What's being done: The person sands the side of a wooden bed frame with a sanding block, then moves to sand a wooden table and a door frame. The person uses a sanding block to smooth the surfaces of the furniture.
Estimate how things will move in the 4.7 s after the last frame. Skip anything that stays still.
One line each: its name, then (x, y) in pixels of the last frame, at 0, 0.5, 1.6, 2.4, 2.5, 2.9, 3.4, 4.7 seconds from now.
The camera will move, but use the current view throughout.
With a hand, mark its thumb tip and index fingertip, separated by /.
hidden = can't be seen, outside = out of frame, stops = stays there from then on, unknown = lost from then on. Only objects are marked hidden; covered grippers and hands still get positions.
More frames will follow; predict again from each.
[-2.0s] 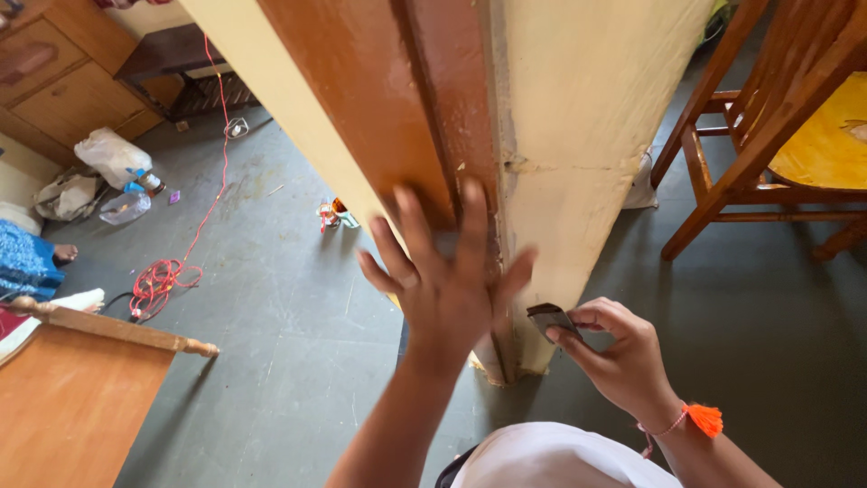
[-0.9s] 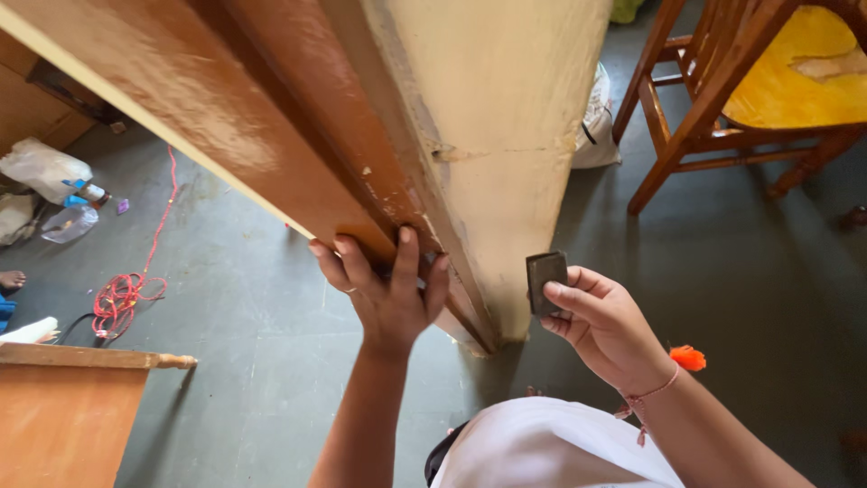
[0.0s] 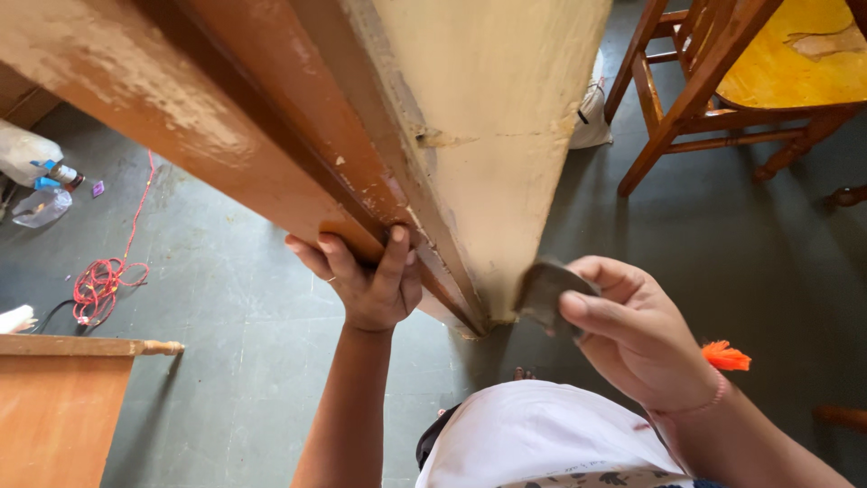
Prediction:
dark folded sandpaper: (553, 297) (519, 271) (460, 238) (421, 236) (462, 226) (398, 222) (467, 258) (577, 360)
left hand: (399, 251)/(406, 228) (415, 248)/(417, 229) (429, 253)/(379, 250) (433, 253)/(373, 247) (430, 252)/(376, 246) (435, 251)/(377, 246) (420, 255)/(426, 230) (457, 331)/(440, 291)
right hand: (572, 299)/(561, 291) (528, 266)/(510, 249) (454, 223)/(475, 240) (433, 222)/(431, 244) (457, 224)/(452, 261) (424, 220)/(420, 238) (475, 244)/(493, 277) (557, 355)/(588, 374)

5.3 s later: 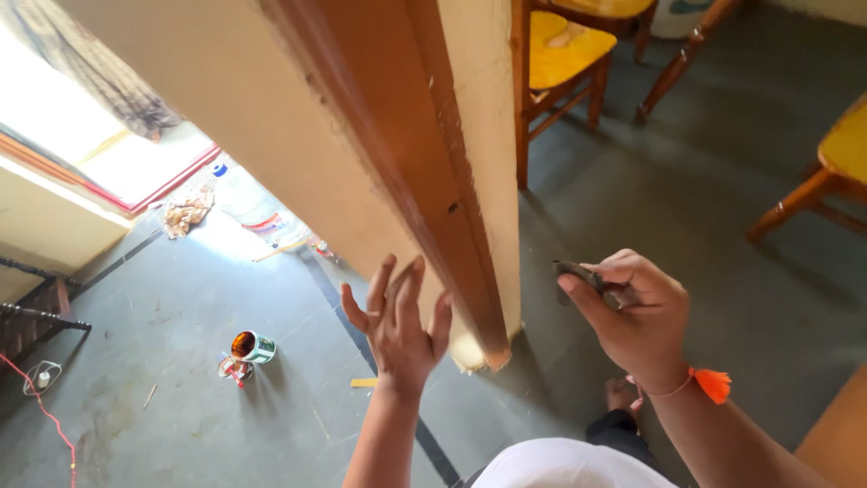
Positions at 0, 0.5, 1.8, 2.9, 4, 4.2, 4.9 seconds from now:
dark folded sandpaper: (583, 277) (617, 315) (482, 247) (477, 158) (468, 172) (482, 190) (487, 195)
left hand: (445, 289)/(416, 267) (441, 314)/(431, 296) (452, 226)/(421, 217) (453, 232)/(425, 220) stops
right hand: (572, 281)/(596, 282) (612, 321)/(628, 315) (490, 242)/(486, 240) (481, 165)/(488, 153) (484, 170)/(485, 162) (489, 180)/(487, 174) (488, 190)/(489, 184)

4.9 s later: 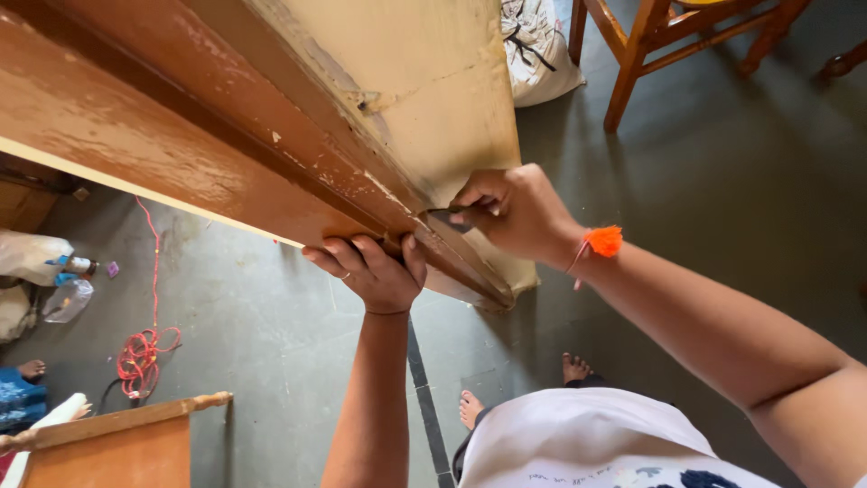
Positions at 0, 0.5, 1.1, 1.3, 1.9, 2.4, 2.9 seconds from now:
dark folded sandpaper: (448, 220) (411, 160) (415, 180) (414, 190) (600, 282) (557, 256) (534, 239)
left hand: (409, 239)/(358, 239) (414, 238)/(359, 238) (412, 235)/(358, 235) (412, 234)/(361, 234) (410, 234)/(357, 235) (410, 232)/(357, 229) (419, 241)/(375, 236)
right hand: (454, 212)/(455, 207) (430, 160)/(445, 151) (421, 172)/(433, 171) (443, 190)/(444, 190) (611, 267)/(600, 254) (575, 248)/(565, 236) (555, 246)/(542, 228)

